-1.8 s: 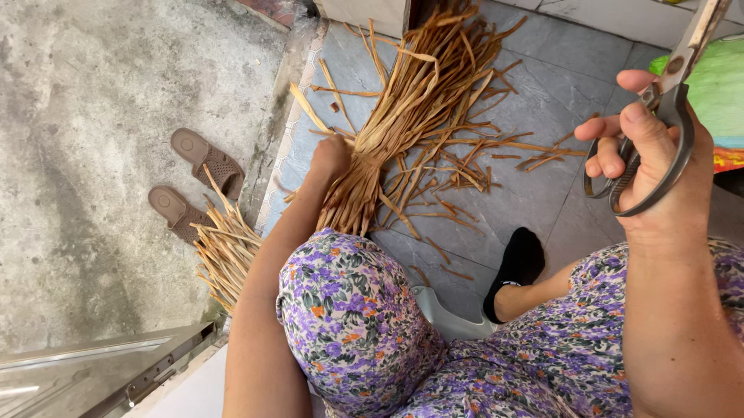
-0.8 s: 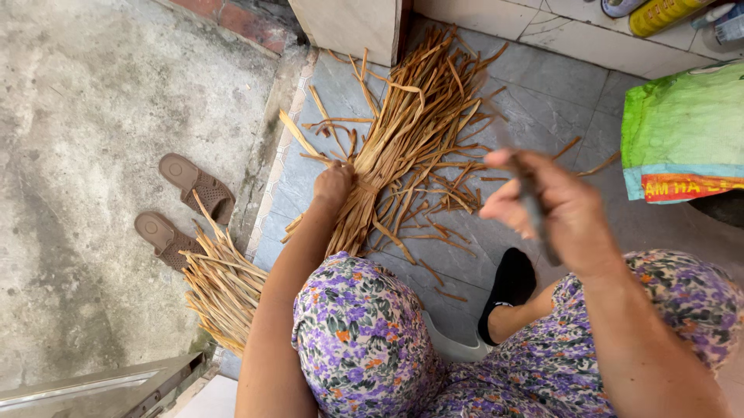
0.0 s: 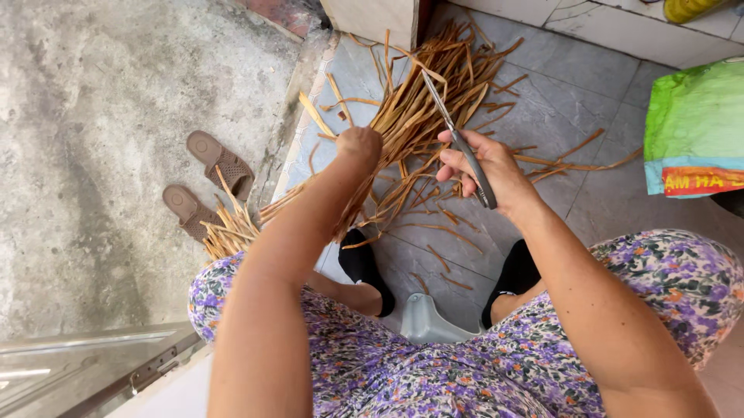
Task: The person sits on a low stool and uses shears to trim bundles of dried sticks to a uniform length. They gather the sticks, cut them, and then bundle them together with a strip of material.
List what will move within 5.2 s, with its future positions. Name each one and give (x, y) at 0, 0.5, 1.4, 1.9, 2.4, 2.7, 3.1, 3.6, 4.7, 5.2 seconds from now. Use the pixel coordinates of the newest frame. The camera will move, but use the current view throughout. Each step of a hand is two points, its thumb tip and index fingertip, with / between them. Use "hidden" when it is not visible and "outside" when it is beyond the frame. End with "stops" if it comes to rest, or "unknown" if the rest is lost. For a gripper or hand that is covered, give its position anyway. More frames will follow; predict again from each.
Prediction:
large metal shears with dark handles: (458, 139) (470, 133) (474, 132) (475, 131) (487, 116) (519, 86) (515, 118) (529, 119) (538, 139) (670, 105)
large bunch of long ragged brown stalks: (401, 122) (393, 148) (386, 150) (377, 157) stops
handful of dried tan stalks: hidden hidden hidden hidden hidden hidden hidden hidden (388, 126) (408, 109)
single long curved dried strand: hidden hidden hidden (369, 147) (280, 72) (485, 86) (491, 177) (486, 220) stops
left hand: (371, 148)/(369, 145) (365, 186)/(363, 192) (359, 181)/(363, 182) (339, 103)/(352, 95) (389, 56)/(408, 81) (580, 145)/(578, 167) (460, 97)/(454, 88) (356, 183)/(345, 170) (348, 83)/(372, 85) (363, 63)/(386, 60)
right hand: (447, 154)/(441, 139) (456, 147)/(452, 136) (460, 144)/(455, 133) (463, 145)/(458, 134) (465, 142)/(474, 112) (533, 125)/(496, 116) (499, 138)/(508, 117) (511, 139)/(517, 119) (475, 175)/(519, 134) (574, 117)/(622, 72)

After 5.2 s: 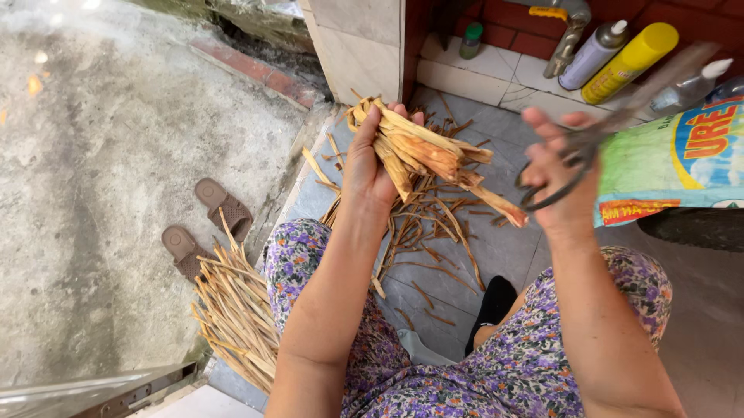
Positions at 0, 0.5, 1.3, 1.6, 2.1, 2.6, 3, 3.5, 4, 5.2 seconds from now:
large metal shears with dark handles: (593, 139) (487, 157) (553, 124) (540, 128) (559, 128) (584, 147) (555, 171) (520, 171) (520, 135) (541, 160)
handful of dried tan stalks: (407, 145) (454, 174) (443, 186) (449, 186) (445, 189) (436, 194) (435, 194) (436, 177) (453, 174) (436, 194)
left hand: (374, 110)/(392, 109) (436, 147)/(455, 152) (465, 183)/(472, 178) (463, 180)/(472, 185) (463, 202)/(469, 200) (448, 220)/(454, 214) (446, 215)/(460, 201) (458, 191)/(459, 181) (471, 192)/(478, 182) (452, 205)/(456, 207)
right hand: (530, 149)/(560, 118) (446, 182)/(476, 129) (509, 148)/(524, 118) (496, 155)/(516, 126) (513, 143)/(537, 120) (554, 168)/(565, 120) (537, 194)/(542, 147) (491, 191)/(511, 155) (491, 163)/(520, 132) (537, 184)/(543, 135)

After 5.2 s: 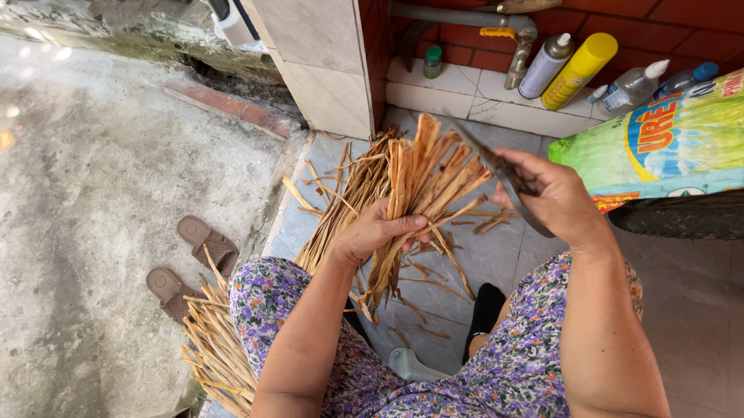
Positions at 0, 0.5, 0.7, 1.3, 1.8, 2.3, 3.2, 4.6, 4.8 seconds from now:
large metal shears with dark handles: (500, 168) (491, 152) (517, 134) (485, 189) (517, 155) (515, 191) (568, 118) (465, 235) (470, 207)
handful of dried tan stalks: (407, 209) (411, 204) (408, 204) (372, 183) (402, 207) (399, 208) (476, 173) (331, 161) (344, 167)
left hand: (422, 218)/(428, 219) (429, 218)/(432, 214) (425, 218)/(426, 216) (395, 190)/(393, 191) (415, 232)/(413, 232) (417, 227)/(415, 226) (437, 195)/(432, 187) (338, 145)/(361, 138) (354, 158)/(371, 167)
right hand: (499, 191)/(500, 144) (468, 179)/(490, 141) (484, 171)/(507, 133) (471, 212)/(468, 178) (497, 196)/(500, 146) (493, 195)/(494, 151) (495, 151)/(522, 126) (445, 255)/(440, 213) (456, 237)/(454, 193)

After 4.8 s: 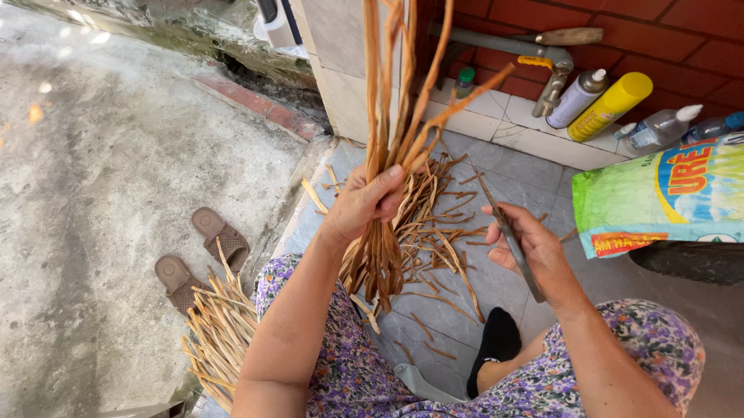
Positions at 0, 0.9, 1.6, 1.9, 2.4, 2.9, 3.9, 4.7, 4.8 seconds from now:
large metal shears with dark handles: (505, 226) (538, 230) (552, 209) (533, 222) (552, 221) (532, 230) (542, 213) (531, 212) (537, 207)
handful of dried tan stalks: (384, 174) (393, 189) (403, 186) (418, 195) (417, 192) (424, 198) (425, 217) (404, 213) (413, 215)
left hand: (395, 167)/(410, 177) (403, 187)/(405, 205) (415, 197)/(409, 211) (427, 213)/(428, 219) (424, 201)/(414, 224) (430, 212)/(410, 232) (429, 245)/(440, 248) (406, 227)/(430, 243) (415, 231)/(438, 246)
right hand: (487, 256)/(488, 211) (523, 255)/(514, 219) (532, 226)/(530, 204) (506, 244)/(514, 206) (518, 241)/(533, 207) (507, 251)/(520, 216) (518, 238)/(523, 213) (513, 233)/(511, 204) (515, 226)/(513, 201)

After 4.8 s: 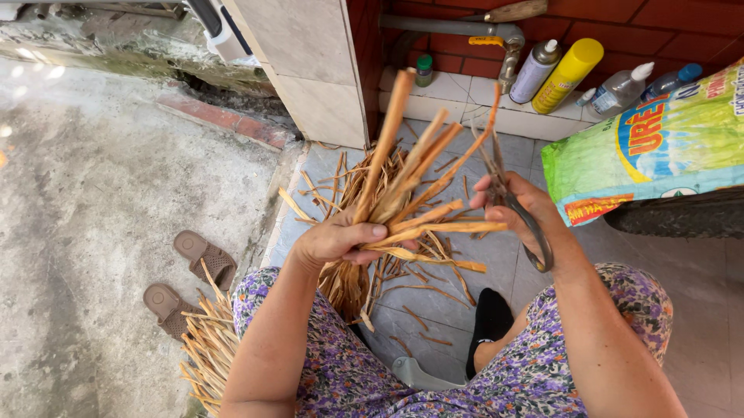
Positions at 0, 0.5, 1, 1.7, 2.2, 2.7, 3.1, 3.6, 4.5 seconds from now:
large metal shears with dark handles: (502, 192) (537, 168) (462, 192) (523, 173) (544, 137) (506, 173) (513, 173) (520, 166) (503, 144)
thick bundle of pale even-length stalks: (209, 352) (209, 352) (209, 352) (209, 352) (209, 352) (209, 352) (209, 352) outside (221, 344)
handful of dried tan stalks: (381, 215) (382, 193) (408, 174) (477, 193) (418, 193) (227, 384) (300, 367) hidden hidden
left hand: (384, 230)/(411, 242) (395, 195)/(396, 202) (426, 179)/(410, 166) (494, 230)/(480, 182) (435, 211)/(424, 182) (255, 385)/(243, 375) (363, 411)/outside (371, 386)/outside (351, 339)/(332, 325)
right hand: (484, 213)/(480, 189) (516, 183)/(512, 172) (431, 220)/(444, 186) (492, 159)/(499, 148) (552, 129)/(534, 134) (489, 142)/(481, 148) (494, 145)/(485, 151) (501, 141)/(494, 150) (489, 153)/(488, 151)

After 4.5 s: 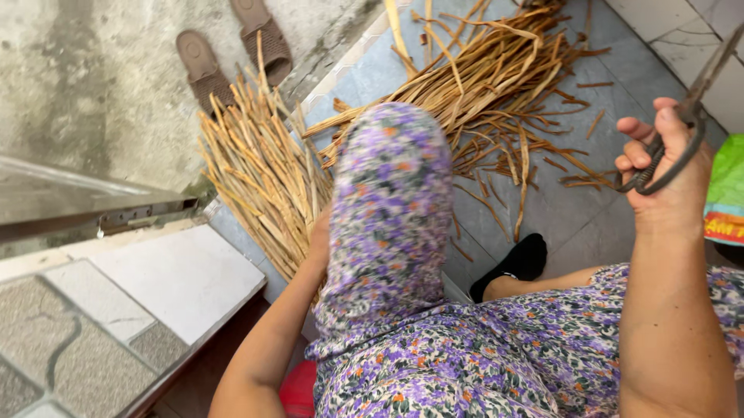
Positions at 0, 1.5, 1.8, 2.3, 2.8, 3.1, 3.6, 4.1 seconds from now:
large metal shears with dark handles: (686, 116) (460, 176) stops
thick bundle of pale even-length stalks: (270, 180) (120, 9) (177, 14) outside outside outside outside outside
left hand: (357, 219)/(344, 195) (265, 226)/(271, 224) (288, 212)/(303, 211) (230, 163)/(247, 163) (324, 85)/(350, 78) (360, 149)/(375, 157) (322, 144)/(323, 151) (396, 144)/(400, 161)
right hand: (667, 118)/(665, 113) (340, 197)/(349, 189) (310, 204)/(324, 196) (244, 160)/(247, 138) (339, 61)/(337, 38) (350, 139)/(351, 140) (348, 162)/(346, 174) (340, 179)/(355, 173)

